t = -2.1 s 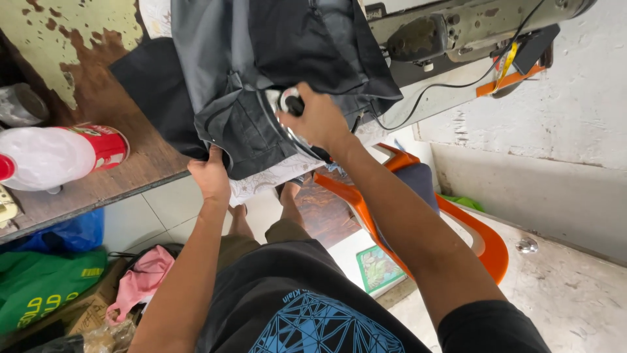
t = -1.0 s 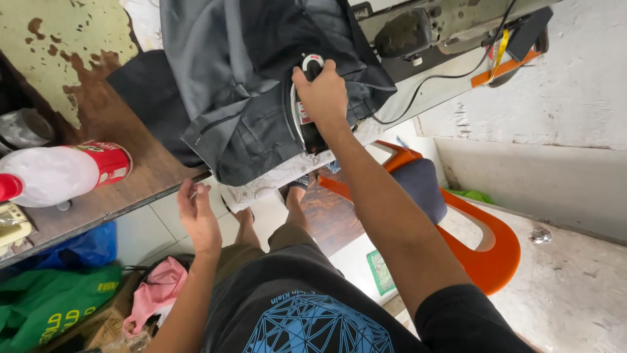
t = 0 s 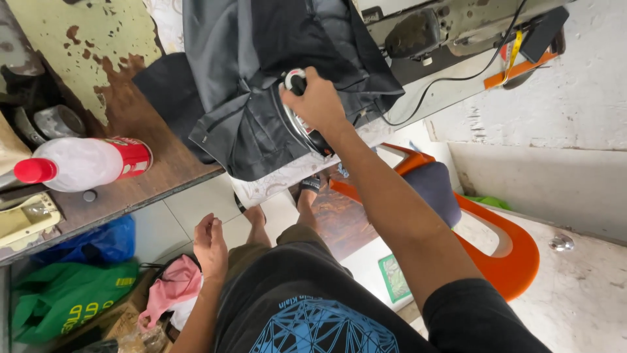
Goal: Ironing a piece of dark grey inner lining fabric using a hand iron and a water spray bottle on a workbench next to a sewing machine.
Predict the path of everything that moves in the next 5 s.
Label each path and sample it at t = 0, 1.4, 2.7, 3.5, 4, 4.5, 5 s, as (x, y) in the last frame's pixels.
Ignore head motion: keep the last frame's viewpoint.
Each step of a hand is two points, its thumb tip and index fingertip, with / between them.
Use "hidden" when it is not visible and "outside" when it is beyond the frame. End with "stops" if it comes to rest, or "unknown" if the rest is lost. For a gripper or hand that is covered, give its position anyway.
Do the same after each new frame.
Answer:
chrome iron with black handle: (301, 112) (307, 133) (462, 88) stops
dark grey fabric garment: (269, 74) (269, 74) (269, 74) outside (284, 65) (288, 70) (290, 82)
left hand: (214, 223)/(212, 217) (205, 227)/(203, 221) (278, 162)/(256, 141) outside (253, 164)/(252, 154) (284, 137)/(279, 112) (282, 108)/(275, 122)
right hand: (282, 89)/(302, 91) (287, 129)/(306, 110) (462, 111)/(490, 95) outside (348, 147)/(355, 151) (283, 78)/(290, 82) (328, 99)/(340, 91)

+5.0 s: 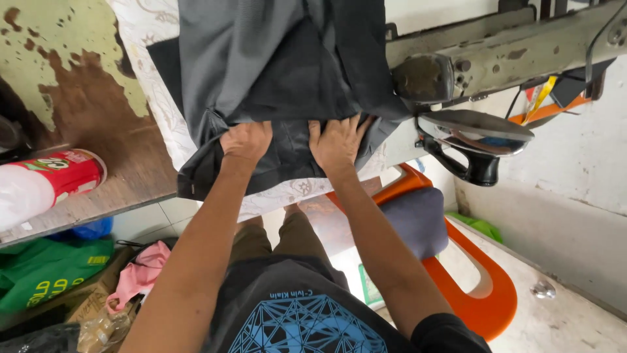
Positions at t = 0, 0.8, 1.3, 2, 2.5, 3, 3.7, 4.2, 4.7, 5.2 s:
chrome iron with black handle: (474, 142) (474, 142) (474, 142) (297, 193) (284, 163) (287, 159) (286, 139) (290, 153) (286, 165) (288, 129)
dark grey fabric garment: (282, 88) (282, 92) (291, 80) (288, 91) (286, 76) (282, 76) (286, 76) (285, 77) (285, 69) (284, 63)
left hand: (265, 123)/(257, 135) (281, 181)/(257, 141) (316, 152)/(327, 115) (290, 72)/(292, 57) (284, 61)/(325, 0) (307, 50)/(302, 58) (317, 54)/(329, 41) (325, 47)/(338, 33) (329, 74)/(345, 50) (340, 40)/(345, 45)
right hand: (316, 124)/(332, 116) (307, 145)/(329, 115) (441, 188)/(498, 181) (290, 195)/(314, 164) (272, 152)/(298, 151) (274, 158)/(302, 147) (275, 122)/(302, 128) (275, 144)/(302, 147) (271, 163)/(301, 158) (275, 112)/(300, 120)

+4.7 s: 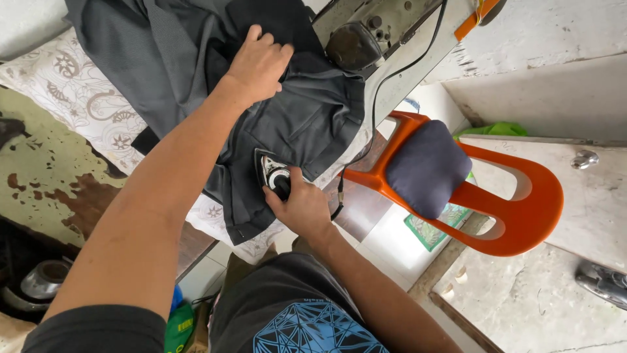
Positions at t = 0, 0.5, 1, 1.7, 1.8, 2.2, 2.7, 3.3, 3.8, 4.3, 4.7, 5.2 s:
chrome iron with black handle: (280, 184) (265, 155) (259, 148) (260, 155) (283, 171) (271, 161) (281, 179) (281, 175) (287, 191) (272, 179) (261, 157) (319, 219)
plastic water bottle with red cap and label: (96, 296) (96, 296) (96, 296) (96, 296) (96, 296) (108, 287) (206, 213) (217, 184) (124, 272) (94, 288) stops
left hand: (277, 87)/(279, 61) (268, 56)/(275, 59) (283, 83)/(288, 34) (216, 257)/(201, 255) (179, 296)/(143, 312) (135, 286)/(73, 314) (263, 224)/(215, 203) (267, 190)/(218, 171) (147, 270)/(77, 297) (117, 282)/(48, 322) (204, 250)/(178, 249) (224, 178)/(219, 186)
right hand: (266, 191)/(289, 172) (247, 150)/(271, 143) (240, 140)/(266, 138) (237, 146)/(265, 135) (254, 164)/(281, 150) (246, 153)/(275, 139) (267, 190)/(290, 174) (265, 185)/(290, 169) (259, 179)/(286, 165) (244, 166)/(270, 159) (236, 151)/(266, 138) (297, 219)/(320, 200)

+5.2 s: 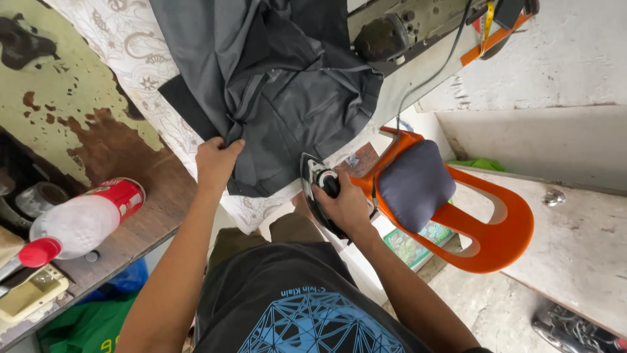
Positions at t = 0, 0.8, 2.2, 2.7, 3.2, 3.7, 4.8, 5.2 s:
chrome iron with black handle: (325, 194) (291, 120) (301, 110) (308, 93) (308, 100) (303, 97) (287, 136) (280, 108)
dark grey fabric garment: (272, 83) (263, 74) (262, 54) (264, 37) (266, 46) (262, 56) (266, 68) (266, 73)
left hand: (243, 141)/(234, 149) (219, 124)/(219, 127) (317, 11)/(321, 4) (312, 2)/outside (249, 112)/(241, 106) (224, 112)/(219, 113) (229, 134)/(227, 140) (237, 135)/(230, 145)
right hand: (310, 185)/(332, 174) (278, 98)/(303, 101) (291, 93)/(310, 106) (304, 70)/(321, 88) (303, 75)/(325, 84) (285, 69)/(309, 67) (272, 139)/(293, 122) (259, 93)/(289, 87)

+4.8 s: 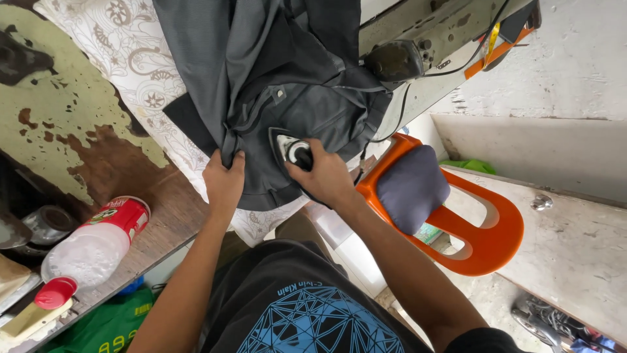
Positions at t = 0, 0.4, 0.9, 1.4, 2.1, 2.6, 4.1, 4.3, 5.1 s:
chrome iron with black handle: (299, 161) (291, 131) (297, 175) (287, 147) (292, 128) (326, 121) (307, 122) (317, 130) (335, 114)
left hand: (238, 156)/(236, 160) (246, 157)/(239, 166) (250, 172)/(241, 182) (247, 169)/(239, 182) (245, 170)/(238, 182) (255, 164)/(239, 163) (241, 138)/(241, 155) (240, 139)/(242, 151) (244, 141)/(243, 148)
right hand: (285, 165)/(304, 145) (271, 118)/(299, 109) (282, 168)/(307, 156) (271, 128)/(296, 121) (274, 110)/(301, 104) (307, 104)/(326, 99) (287, 125)/(308, 98) (297, 133)/(318, 108) (311, 96)/(335, 83)

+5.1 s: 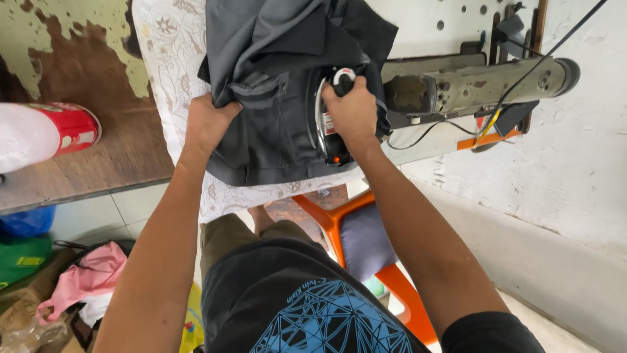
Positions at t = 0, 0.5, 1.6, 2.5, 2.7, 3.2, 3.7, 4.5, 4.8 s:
chrome iron with black handle: (337, 115) (329, 115) (311, 116) (311, 114) (310, 114) (344, 116) (337, 110) (275, 172) (270, 177)
dark grey fabric garment: (289, 78) (288, 75) (286, 81) (287, 79) (288, 79) (288, 83) (286, 89) stops
left hand: (237, 102)/(232, 110) (234, 102)/(231, 111) (233, 100)/(232, 109) (233, 99)/(231, 111) (233, 100)/(231, 111) (234, 103)/(231, 111) (240, 104)/(231, 109) (207, 155)/(201, 154) (204, 150)/(194, 153)
right hand: (323, 86)/(349, 87) (305, 97)/(331, 91) (289, 102)/(316, 93) (291, 101)/(316, 94) (291, 101)/(317, 94) (333, 82)/(354, 90) (327, 84)/(340, 89) (261, 158)/(286, 151) (254, 168)/(282, 164)

